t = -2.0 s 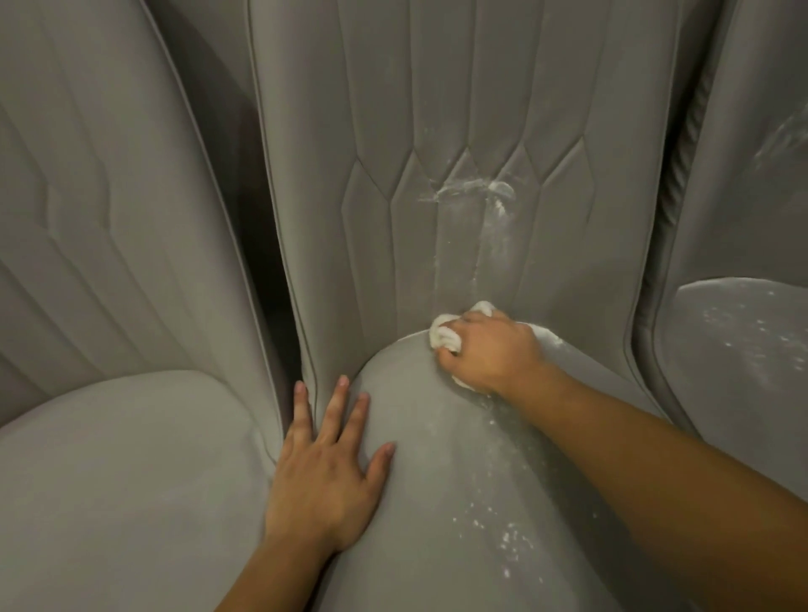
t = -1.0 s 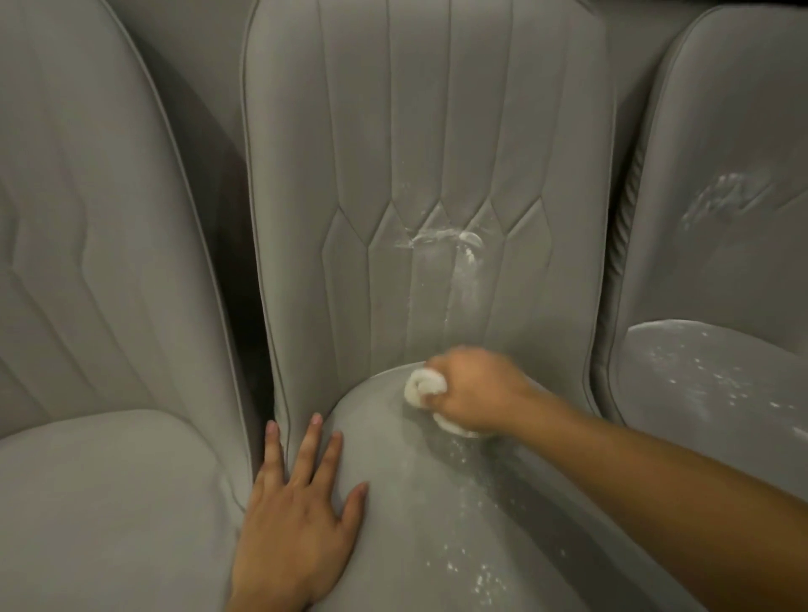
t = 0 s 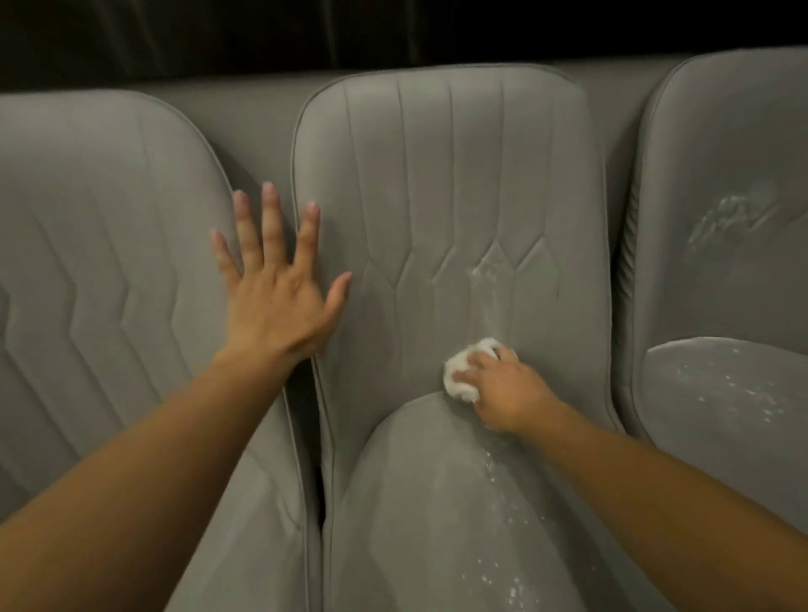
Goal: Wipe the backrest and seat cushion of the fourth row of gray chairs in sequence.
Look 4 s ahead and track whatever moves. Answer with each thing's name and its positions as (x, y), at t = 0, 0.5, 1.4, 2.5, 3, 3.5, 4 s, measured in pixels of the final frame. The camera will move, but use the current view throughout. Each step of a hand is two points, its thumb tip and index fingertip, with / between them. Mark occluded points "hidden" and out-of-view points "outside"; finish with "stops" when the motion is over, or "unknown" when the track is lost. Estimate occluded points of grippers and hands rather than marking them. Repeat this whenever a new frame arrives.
white cleaning cloth: (467, 368) (445, 161) (442, 204) (501, 197) (480, 335) (498, 204) (483, 227)
left hand: (346, 272)/(304, 199) (346, 267)/(296, 210) (341, 276)/(294, 212) stops
right hand: (473, 393)/(452, 367) (438, 207)/(433, 151) (431, 251)/(424, 200) (493, 230)/(489, 189) (479, 367)/(465, 335) (482, 241)/(482, 197) (468, 261)/(477, 225)

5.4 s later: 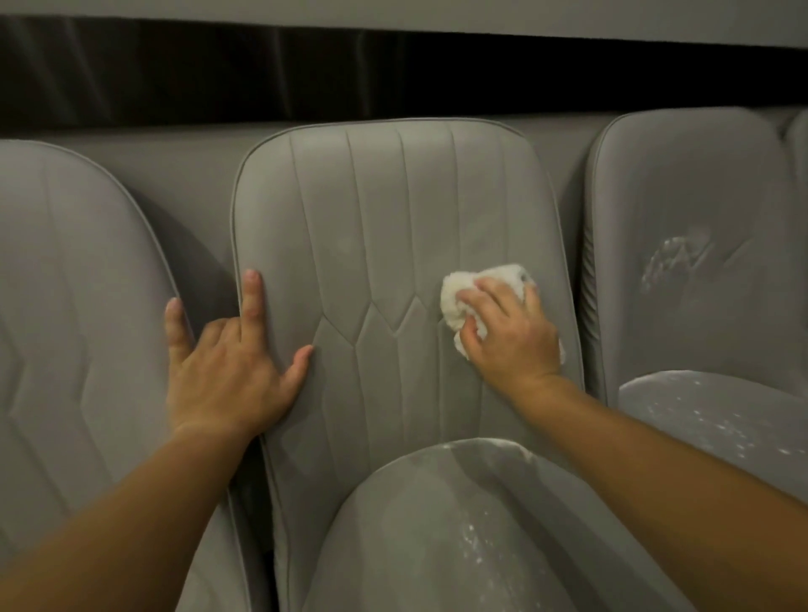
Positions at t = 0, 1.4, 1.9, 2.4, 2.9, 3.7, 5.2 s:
white cleaning cloth: (477, 295) (395, 518) (378, 493) (419, 473) (376, 495) (492, 462) (492, 473)
left hand: (303, 340)/(235, 267) (300, 340)/(232, 270) (304, 338)/(239, 266) (305, 338)/(237, 268) (304, 337)/(235, 267) (297, 342)/(232, 272) (333, 564)/(318, 492)
right hand: (473, 315)/(469, 296) (376, 483)/(369, 465) (379, 520)/(370, 490) (414, 474)/(413, 436) (366, 515)/(366, 473) (486, 481)/(477, 450) (486, 470)/(484, 451)

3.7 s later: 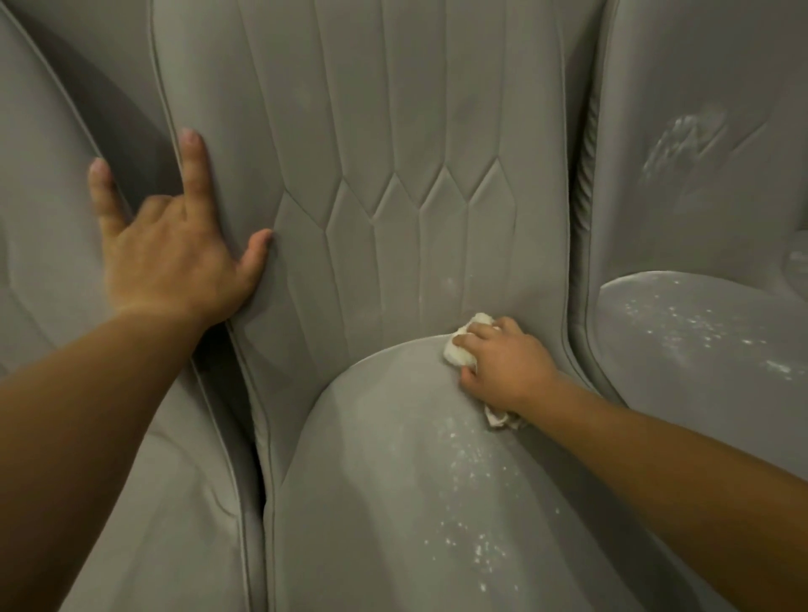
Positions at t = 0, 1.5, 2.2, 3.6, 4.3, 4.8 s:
white cleaning cloth: (470, 353) (469, 364) (429, 371) (426, 374) (459, 374) (421, 440)
left hand: (257, 220)/(164, 127) (313, 441)/(295, 379) (309, 443)/(292, 381) (300, 446)/(281, 382) (300, 444)/(277, 382) (298, 445)/(272, 382)
right hand: (463, 370)/(455, 344) (463, 360)/(463, 344) (411, 358)/(413, 342) (408, 353)/(415, 338) (441, 361)/(448, 347) (420, 449)/(411, 417)

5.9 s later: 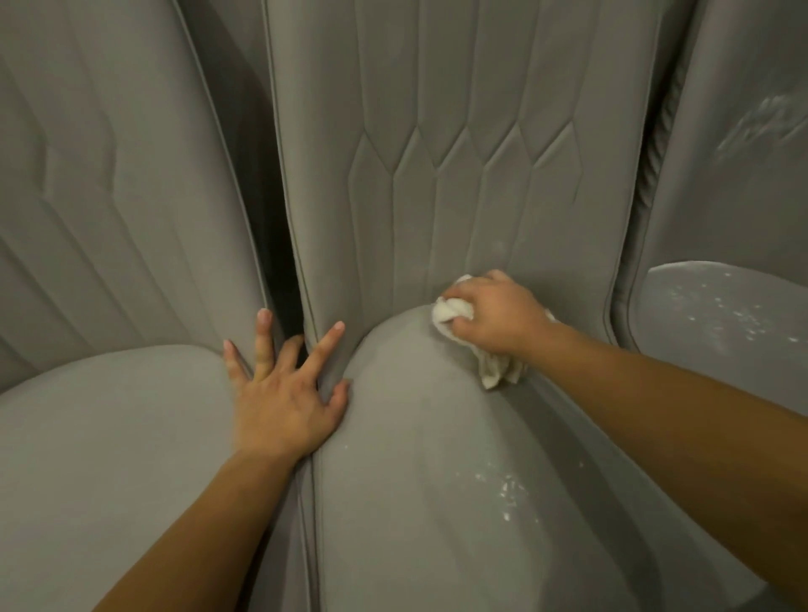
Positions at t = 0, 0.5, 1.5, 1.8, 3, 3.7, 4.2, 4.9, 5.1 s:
white cleaning cloth: (462, 323) (484, 332) (529, 347) (486, 316) (499, 334) (459, 330) (467, 321) (491, 345) (430, 366)
right hand: (448, 325)/(444, 304) (468, 307)/(478, 302) (514, 318)/(536, 312) (489, 322)/(483, 300) (492, 301)/(502, 298) (450, 307)/(452, 300) (460, 306)/(461, 287) (481, 318)/(490, 307) (431, 374)/(430, 342)

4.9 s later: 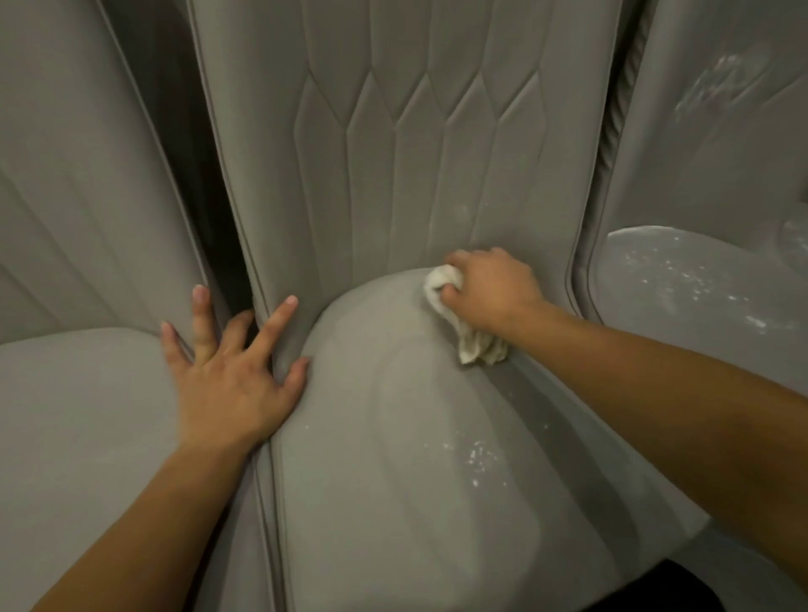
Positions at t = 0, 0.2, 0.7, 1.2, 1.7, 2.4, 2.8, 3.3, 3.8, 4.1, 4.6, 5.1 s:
white cleaning cloth: (454, 313) (393, 337) (411, 410) (525, 399) (522, 399) (528, 362) (518, 362) (463, 297) (408, 288) (379, 299) (495, 324) (529, 331)
left hand: (302, 357)/(277, 294) (303, 358)/(277, 295) (301, 360)/(275, 295) (306, 357)/(280, 295) (390, 388)/(357, 309) (452, 426)/(411, 365) (444, 414)/(411, 356) (441, 406)/(413, 349) (440, 406)/(411, 347) (435, 405)/(407, 347) stops
right hand: (445, 285)/(453, 274) (394, 345)/(392, 312) (409, 406)/(400, 359) (526, 400)/(519, 353) (522, 398)/(518, 360) (525, 355)/(525, 317) (510, 392)/(513, 319) (461, 300)/(461, 265) (406, 285)/(406, 261) (375, 292)/(377, 275) (488, 314)/(490, 290) (526, 327)/(526, 300)

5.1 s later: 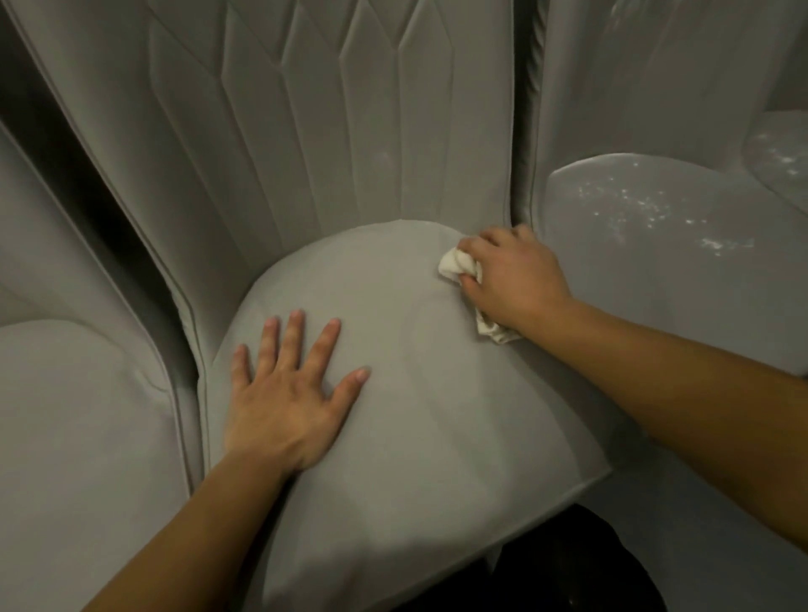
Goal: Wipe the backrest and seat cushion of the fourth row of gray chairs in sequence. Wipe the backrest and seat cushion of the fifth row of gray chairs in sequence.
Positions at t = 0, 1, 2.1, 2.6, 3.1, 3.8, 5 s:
white cleaning cloth: (467, 280) (511, 397) outside outside (702, 175) (596, 183) (595, 230)
left hand: (358, 368)/(331, 314) (373, 417)/(333, 390) outside/(480, 56) outside (699, 179)/(634, 136) (615, 243)/(572, 214) (591, 187)/(559, 138)
right hand: (462, 276)/(463, 248) (495, 377)/(491, 348) outside outside (709, 180)/(680, 157) (596, 181)/(583, 158) (604, 241)/(575, 223)

